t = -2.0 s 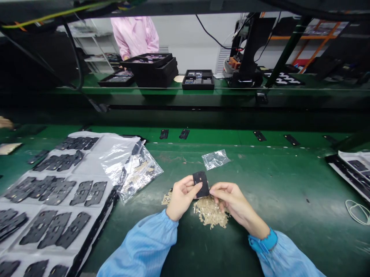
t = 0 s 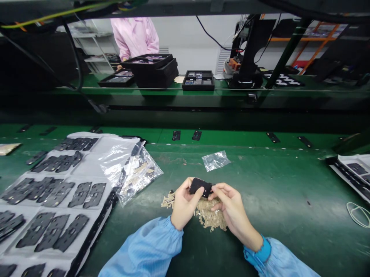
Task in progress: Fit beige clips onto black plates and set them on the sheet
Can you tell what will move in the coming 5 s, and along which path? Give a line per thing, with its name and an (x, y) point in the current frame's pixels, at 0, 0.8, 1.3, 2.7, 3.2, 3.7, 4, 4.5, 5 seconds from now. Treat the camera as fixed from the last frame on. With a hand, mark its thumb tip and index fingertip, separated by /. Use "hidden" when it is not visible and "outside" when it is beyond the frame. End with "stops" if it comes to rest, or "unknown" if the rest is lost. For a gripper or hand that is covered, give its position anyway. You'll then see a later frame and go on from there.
black plastic plate: (201, 187) (201, 188) (204, 190) (206, 196) (210, 194) (214, 189) (212, 191) (258, 136) (273, 137)
left hand: (205, 187)/(202, 186) (204, 189)/(202, 186) (205, 193)/(200, 196) (208, 193)/(206, 197) (207, 195)/(208, 198) (207, 195)/(208, 199) (210, 195)/(207, 198) (193, 176)/(193, 175) (191, 177)/(190, 177)
right hand: (214, 186)/(213, 188) (215, 188)/(214, 188) (215, 187)/(213, 189) (211, 197)/(205, 198) (220, 197)/(208, 197) (219, 201)/(209, 197) (219, 200)/(208, 197) (258, 142)/(254, 141) (240, 135)/(241, 137)

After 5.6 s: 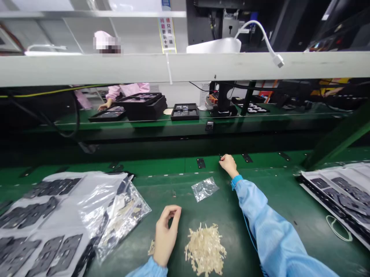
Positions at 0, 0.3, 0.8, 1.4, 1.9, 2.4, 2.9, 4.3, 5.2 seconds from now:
black plastic plate: (222, 158) (222, 159) (190, 195) (137, 241) (143, 237) (136, 248) (147, 242) (188, 228) (184, 225)
small clip with beige backing: hidden hidden hidden hidden hidden (159, 240) (177, 231) (199, 223) (196, 221)
left hand: (180, 210)/(180, 210) (181, 208)/(182, 209) (179, 209)/(185, 200) (155, 232)/(156, 232) (159, 230)/(158, 233) (159, 236)/(162, 239) (159, 236)/(162, 230) (198, 229)/(199, 234) (195, 226)/(195, 225)
right hand: (221, 158)/(223, 155) (222, 158)/(226, 156) (200, 190)/(199, 191) (202, 210)/(201, 208) (204, 209)/(202, 209) (157, 239)/(160, 239) (178, 230)/(181, 232) (203, 227)/(200, 234) (215, 230)/(200, 235)

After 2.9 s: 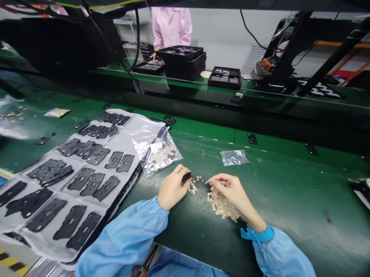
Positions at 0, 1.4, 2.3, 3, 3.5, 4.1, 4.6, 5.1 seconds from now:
black plastic plate: (186, 178) (218, 183) (214, 180) (217, 182) (216, 183) (216, 182) (219, 187) (217, 186)
small clip with beige backing: (208, 181) (228, 183) (225, 181) (230, 183) (227, 183) (229, 184) (239, 178) (232, 182)
left hand: (191, 179)/(194, 176) (225, 187)/(227, 191) (223, 184)/(224, 183) (227, 183)/(228, 185) (225, 185)/(226, 188) (225, 184)/(225, 188) (223, 186)/(230, 187) (224, 185)/(230, 183)
right hand: (210, 180)/(210, 183) (233, 187)/(229, 191) (241, 194)/(226, 192) (232, 184)/(230, 186) (230, 187)/(228, 190) (232, 185)/(229, 189) (241, 180)/(239, 181) (235, 183)/(234, 184)

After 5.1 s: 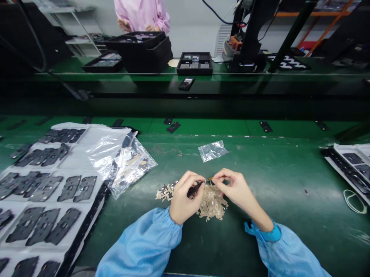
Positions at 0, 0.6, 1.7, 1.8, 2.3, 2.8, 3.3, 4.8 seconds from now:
black plastic plate: (194, 189) (191, 184) (189, 170) (190, 171) (192, 172) (192, 172) stops
small clip with beige backing: (210, 180) (205, 180) (198, 180) (198, 180) (198, 180) hidden hidden hidden
left hand: (202, 186)/(207, 182) (203, 181)/(207, 178) (192, 170)/(190, 163) (193, 171)/(191, 164) (195, 172)/(193, 165) (195, 172)/(193, 165) (196, 174)/(195, 166) (195, 174)/(195, 171)
right hand: (213, 180)/(214, 181) (209, 183)/(206, 179) (206, 183)/(201, 192) (206, 183)/(203, 195) (206, 182)/(204, 196) (208, 183)/(201, 183) (208, 180)/(203, 182) (208, 180)/(202, 179)

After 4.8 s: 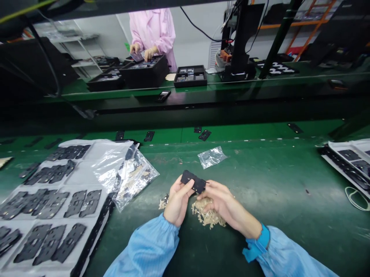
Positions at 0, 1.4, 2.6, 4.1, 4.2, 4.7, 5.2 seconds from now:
black plastic plate: (194, 182) (208, 196) (259, 130) stops
black plastic plate: (198, 129) (198, 129) hidden (156, 200) (160, 198) (150, 200) (167, 204)
left hand: (195, 181)/(195, 178) (209, 200)/(214, 182) (196, 189)/(203, 182) (167, 197)/(166, 197) (170, 198)/(166, 197) (164, 196)/(164, 196) (184, 204)/(181, 205)
right hand: (208, 186)/(202, 186) (207, 185)/(204, 189) (204, 128)/(206, 124) (227, 171)/(225, 169) (227, 171)/(225, 170) (225, 172)/(223, 171) (183, 207)/(184, 204)

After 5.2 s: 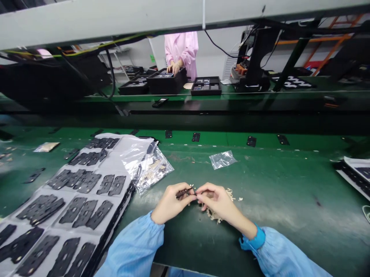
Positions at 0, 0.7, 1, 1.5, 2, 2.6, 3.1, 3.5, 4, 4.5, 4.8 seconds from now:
black plastic plate: (183, 192) (180, 188) (179, 188) (175, 191) (199, 189) (207, 183) (207, 185) (206, 185) (202, 182) (206, 185) (206, 187)
small clip with beige backing: (195, 193) (211, 183) (213, 184) (212, 184) (211, 186) (220, 183) (216, 185) (216, 185) (212, 183) (218, 186) (218, 185)
left hand: (196, 196)/(194, 197) (182, 188)/(185, 186) (183, 190)/(183, 191) (183, 191)/(181, 194) (213, 188)/(214, 189) (220, 184)/(219, 188) (214, 187)/(214, 192) (213, 189)/(214, 193) (210, 184)/(211, 185) (217, 187)/(217, 189) (215, 187)/(216, 190)
right hand: (197, 196)/(196, 195) (213, 183)/(215, 184) (214, 185)/(216, 186) (213, 185)/(214, 186) (216, 192)/(211, 191) (223, 183)/(223, 182) (222, 188)/(216, 190) (221, 188)/(216, 191) (229, 193)/(217, 195) (220, 186)/(219, 190) (220, 187)/(218, 190)

